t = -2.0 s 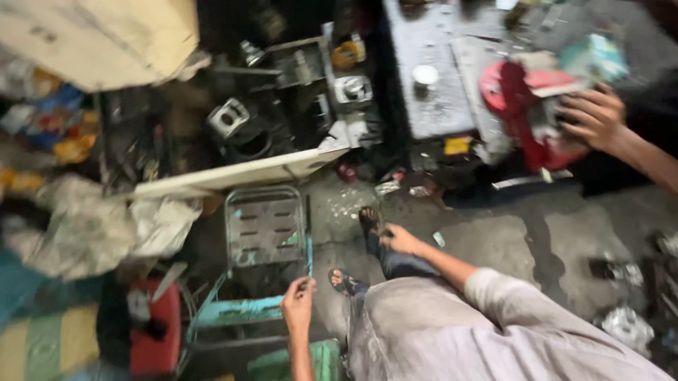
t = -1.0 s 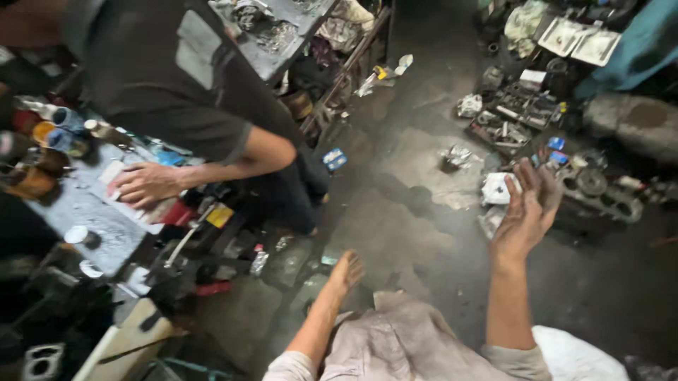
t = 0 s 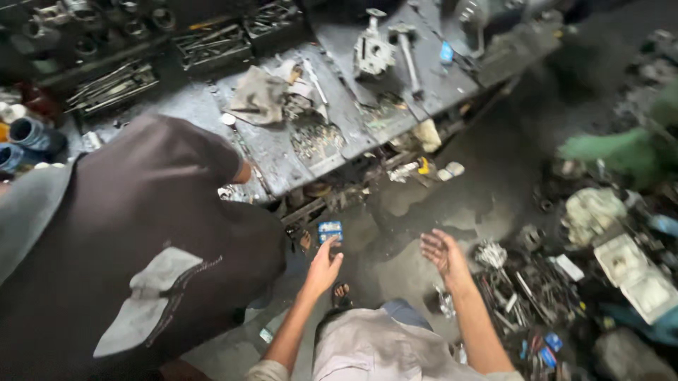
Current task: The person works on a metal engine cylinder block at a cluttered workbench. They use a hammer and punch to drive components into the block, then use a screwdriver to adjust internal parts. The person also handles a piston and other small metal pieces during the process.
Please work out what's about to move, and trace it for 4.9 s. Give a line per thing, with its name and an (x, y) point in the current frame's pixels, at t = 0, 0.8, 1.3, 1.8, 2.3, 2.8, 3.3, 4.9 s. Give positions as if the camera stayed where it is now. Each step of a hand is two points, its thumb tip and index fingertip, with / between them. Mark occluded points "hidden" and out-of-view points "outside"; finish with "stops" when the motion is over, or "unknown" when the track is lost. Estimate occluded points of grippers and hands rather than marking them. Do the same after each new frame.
left hand: (340, 256)/(334, 238) (366, 165)/(357, 156) (327, 156)/(317, 153) (273, 103)/(264, 99) (338, 70)/(336, 67) (369, 59)/(355, 65) (263, 44)/(251, 43) (57, 99)/(37, 94)
right hand: (444, 235)/(433, 230) (378, 111)/(368, 112) (298, 108)/(285, 75) (305, 93)/(296, 72) (405, 42)/(408, 32) (406, 43)/(405, 34) (371, 56)/(370, 50) (369, 46)/(369, 34)

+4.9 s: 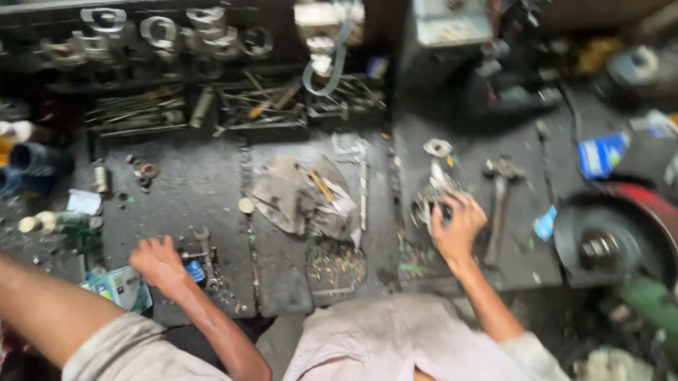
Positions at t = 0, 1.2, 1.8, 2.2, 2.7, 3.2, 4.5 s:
finned metal cylinder head with intake pipe: (439, 201) (439, 209) (442, 214) (447, 217) (447, 217) (447, 220) (445, 225)
thin engine valve: hidden (495, 222) (486, 212) (481, 212) (472, 213) (466, 227) (462, 234)
left hand: (33, 177)/(10, 166) (417, 161)/(419, 150) (423, 164)/(427, 146) (413, 176)/(406, 162) (416, 234)/(409, 236) (440, 240)/(418, 235) (434, 238)/(415, 233)
right hand: (437, 211)/(444, 200) (475, 218)/(480, 208) (472, 203)/(480, 195) (475, 208)/(485, 208) (459, 212)/(467, 208) (456, 226)/(466, 221) (457, 245)/(455, 233)

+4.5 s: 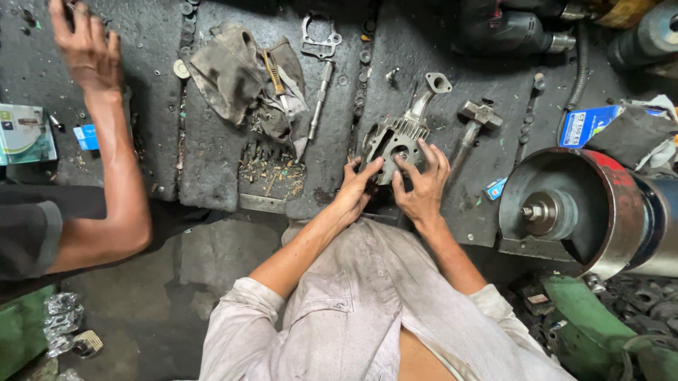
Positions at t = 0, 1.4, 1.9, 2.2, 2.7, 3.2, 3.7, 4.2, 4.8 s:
finned metal cylinder head with intake pipe: (393, 150) (396, 149) (397, 147) (392, 152) (380, 165) (342, 177) (346, 179) stops
thin engine valve: (400, 156) (487, 136) (451, 108) (445, 106) (437, 104) stops
small metal valve guide pin: (391, 76) (391, 76) (391, 76) (391, 76) (391, 76) (393, 74) (407, 108) (387, 152) (387, 178)
left hand: (377, 162)/(363, 157) (376, 159)/(363, 149) (375, 165)/(364, 153) (375, 170)/(361, 155) (354, 180)/(348, 158) (325, 183)/(306, 168) (330, 189)/(302, 169) (364, 180)/(358, 149) (364, 184)/(364, 174)
right hand: (397, 173)/(399, 159) (509, 127)/(512, 116) (447, 114)/(456, 102) (413, 136)/(421, 119) (408, 161)/(427, 130) (397, 81)/(401, 64) (420, 104)/(410, 101) (400, 152)/(392, 144) (378, 182)/(385, 176)

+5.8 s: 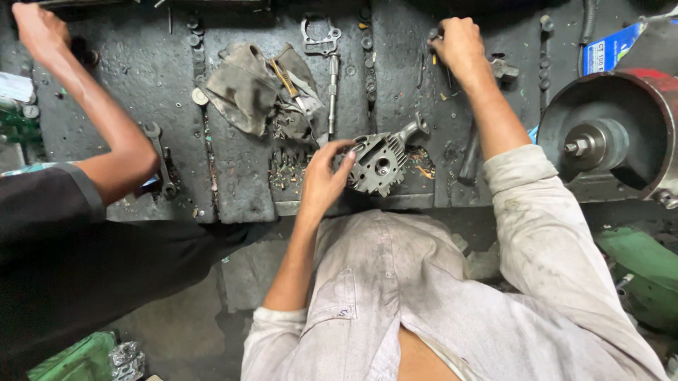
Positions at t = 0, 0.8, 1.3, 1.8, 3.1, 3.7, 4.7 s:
finned metal cylinder head with intake pipe: (378, 162) (373, 167) (377, 132) (370, 143) (378, 113) (378, 113) (373, 110)
left hand: (353, 154)/(351, 142) (416, 140)/(397, 122) (326, 101)/(337, 101) (355, 198)/(348, 189) (294, 122)/(275, 98) (285, 120)/(284, 101) (268, 111)/(263, 90)
right hand: (432, 40)/(442, 31) (450, 169)/(442, 163) (417, 152)/(414, 140) (399, 135)/(399, 115) (404, 125)/(412, 106) (407, 135)/(417, 113) (325, 155)/(333, 157)

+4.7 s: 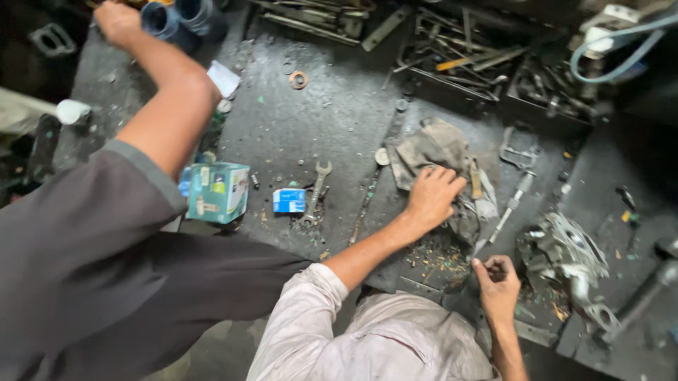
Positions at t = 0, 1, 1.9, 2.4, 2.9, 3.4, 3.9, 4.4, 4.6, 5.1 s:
short steel hammer: (641, 296) (641, 296) (641, 296) (641, 296) (641, 296) (641, 296) (641, 296) (641, 296) (641, 296) (647, 282)
long steel punch: hidden hidden hidden hidden (364, 7) (397, 99) (481, 193) (624, 226) (625, 235) (636, 240)
left hand: (449, 203)/(460, 186) outside (345, 12)/(348, 5) (347, 4)/outside (357, 14)/outside (369, 86)/(381, 74) (482, 186)/(492, 193) (621, 231)/(638, 214) (624, 238)/(647, 225) (618, 239)/(652, 226)
right hand: (477, 262)/(486, 267) (487, 264)/(496, 270) (482, 270)/(490, 275) (485, 278)/(493, 284) (481, 275)/(488, 279) (486, 279)/(493, 282) (547, 305)/(554, 310) (639, 305)/(654, 304) (658, 296)/outside (642, 273)/outside

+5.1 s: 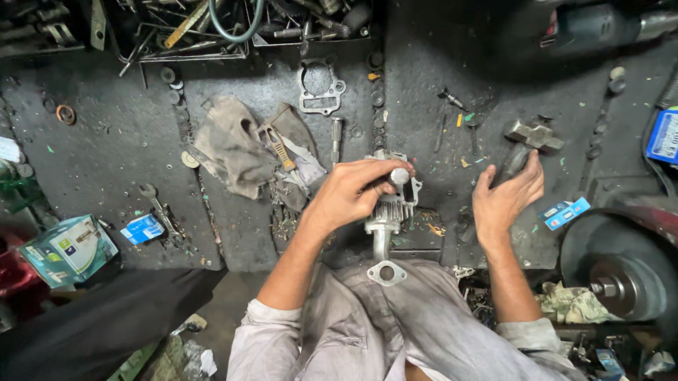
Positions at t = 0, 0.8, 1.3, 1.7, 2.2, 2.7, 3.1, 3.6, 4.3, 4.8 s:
short steel hammer: (512, 169) (513, 167) (514, 167) (516, 177) (491, 214) (483, 217) (614, 289) (552, 238) (525, 244) (499, 237)
long steel punch: (396, 183) (402, 184) (400, 186) (411, 188) (399, 178) (403, 178) (398, 172) (406, 180) (401, 184) (401, 189)
left hand: (384, 186)/(404, 163) (381, 188)/(412, 166) (386, 191)/(409, 169) (401, 192)/(414, 171) (393, 182)/(401, 162) (394, 183)/(402, 163) (391, 176)/(398, 157) (384, 181)/(405, 167) (386, 184)/(407, 172) (384, 187)/(406, 175)
right hand: (491, 170)/(537, 152) (491, 170)/(537, 152) (492, 168)/(538, 151) (509, 165)/(549, 151) (477, 211)/(506, 177) (472, 218)/(494, 180) (612, 316)/(667, 279) (550, 270)/(570, 199) (514, 272)/(525, 215) (482, 244)/(504, 188)

